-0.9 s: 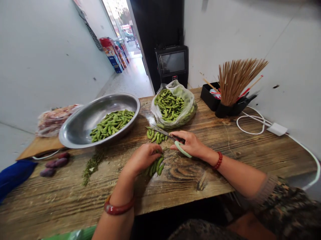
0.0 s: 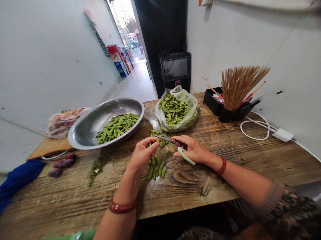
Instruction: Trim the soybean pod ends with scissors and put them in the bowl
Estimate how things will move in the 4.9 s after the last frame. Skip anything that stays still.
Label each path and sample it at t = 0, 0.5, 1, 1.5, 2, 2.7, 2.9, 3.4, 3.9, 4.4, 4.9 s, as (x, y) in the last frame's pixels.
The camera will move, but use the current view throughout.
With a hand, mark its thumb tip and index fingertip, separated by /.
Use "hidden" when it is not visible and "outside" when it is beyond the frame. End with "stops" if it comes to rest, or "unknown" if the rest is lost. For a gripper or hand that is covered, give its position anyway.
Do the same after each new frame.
handful of green soybean pods: (150, 145) (153, 147) (154, 141) (152, 148) (155, 147) (146, 146) (142, 149) (156, 157) (155, 151) (148, 143) (152, 146)
left hand: (160, 143)/(160, 142) (165, 147)/(166, 145) (160, 142)/(158, 142) (159, 142)/(158, 139) (164, 144)/(165, 143) (150, 137)/(152, 135) (145, 136)/(146, 144) (159, 160)/(162, 158) (158, 154)/(160, 154) (157, 141)/(156, 140) (164, 145)/(162, 145)

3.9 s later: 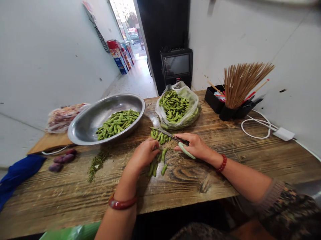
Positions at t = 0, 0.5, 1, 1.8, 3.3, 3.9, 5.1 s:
handful of green soybean pods: (155, 148) (148, 140) (152, 142) (151, 141) (152, 142) (151, 142) (160, 147)
left hand: (158, 151)/(160, 151) (157, 138)/(157, 137) (164, 142)/(162, 142) (161, 139)/(158, 140) (162, 141)/(162, 139) (159, 138)/(159, 138) (163, 150)/(163, 150)
right hand: (176, 149)/(173, 137) (174, 151)/(172, 137) (174, 158)/(170, 140) (174, 154)/(171, 140) (174, 156)/(170, 140) (174, 153)/(171, 139) (175, 150)/(173, 137)

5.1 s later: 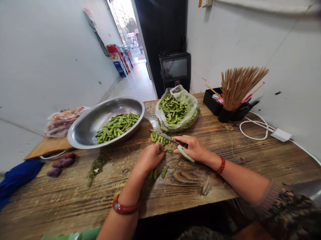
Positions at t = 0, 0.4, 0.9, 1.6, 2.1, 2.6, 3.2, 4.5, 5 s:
handful of green soybean pods: (160, 150) (151, 143) (153, 145) (153, 145) (147, 145) (151, 145) (151, 145) hidden hidden
left hand: (163, 153)/(163, 153) (162, 143)/(159, 141) (164, 143)/(163, 143) (164, 144)/(163, 143) (155, 138)/(150, 138) (160, 140)/(155, 140) (159, 140)/(156, 140) (123, 114)/(118, 107) (150, 161)/(144, 166)

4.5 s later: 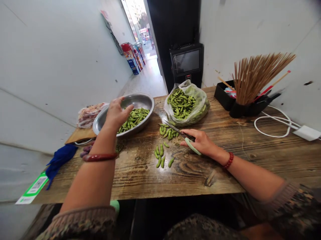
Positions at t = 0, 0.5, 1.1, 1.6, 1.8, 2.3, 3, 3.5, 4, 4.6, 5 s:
scissors with pale green handles: (185, 137) (184, 137) (184, 137) (185, 136) (185, 136) (183, 138) (181, 142) stops
handful of green soybean pods: (161, 150) (161, 150) (161, 138) (161, 136) (162, 136) (162, 135) (163, 139) (161, 141) (160, 139) (161, 143) (161, 144)
left hand: (134, 107)/(130, 102) (158, 151)/(153, 155) (164, 134)/(161, 135) (175, 148)/(181, 148) (177, 151)/(180, 152) (163, 137)/(165, 133) (169, 139)/(170, 139) (168, 140)/(169, 141) (167, 139)/(167, 139) (166, 139)/(167, 136) (168, 140)/(169, 138)
right hand: (181, 144)/(180, 132) (181, 146)/(179, 133) (180, 144)/(179, 132) (181, 143)/(180, 131) (181, 143)/(180, 132) (180, 148)/(177, 134) (180, 153)/(176, 136) stops

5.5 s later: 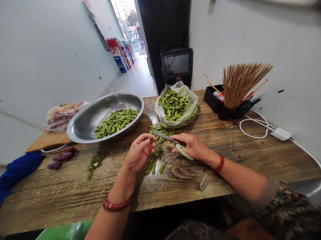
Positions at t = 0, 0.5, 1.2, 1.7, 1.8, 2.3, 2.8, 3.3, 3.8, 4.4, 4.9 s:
handful of green soybean pods: (151, 144) (153, 147) (151, 143) (150, 147) (150, 147) (150, 146) (149, 143) (152, 146) (155, 149) stops
left hand: (153, 140)/(153, 140) (159, 149)/(159, 149) (159, 145)/(157, 144) (162, 148)/(162, 147) (162, 148)/(162, 147) (160, 147)/(159, 145) (149, 139)/(147, 137) (154, 140)/(155, 139) (159, 142)/(160, 143) (159, 142)/(160, 144) (158, 143)/(161, 146)
right hand: (173, 153)/(170, 139) (173, 152)/(171, 138) (173, 154)/(169, 138) (172, 160)/(168, 141) (172, 160)/(168, 142) (172, 157)/(168, 143) stops

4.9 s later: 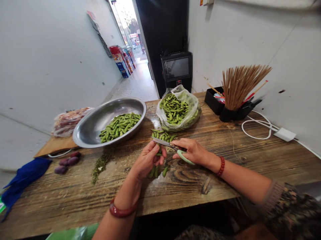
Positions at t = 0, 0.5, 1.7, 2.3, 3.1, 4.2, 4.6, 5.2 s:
handful of green soybean pods: (159, 152) (145, 146) (156, 155) (157, 157) (156, 157) (157, 157) (156, 157) (156, 150)
left hand: (161, 146)/(163, 149) (147, 140)/(148, 141) (163, 150)/(165, 151) (162, 149)/(165, 149) (161, 148)/(165, 154) (162, 149)/(165, 154) (161, 148)/(164, 152) (161, 151)/(161, 150)
right hand: (174, 159)/(170, 145) (176, 151)/(174, 139) (175, 160)/(170, 144) (176, 159)/(171, 143) (176, 159)/(171, 145) (176, 160)/(170, 144) (174, 158)/(171, 145) (175, 154)/(173, 141)

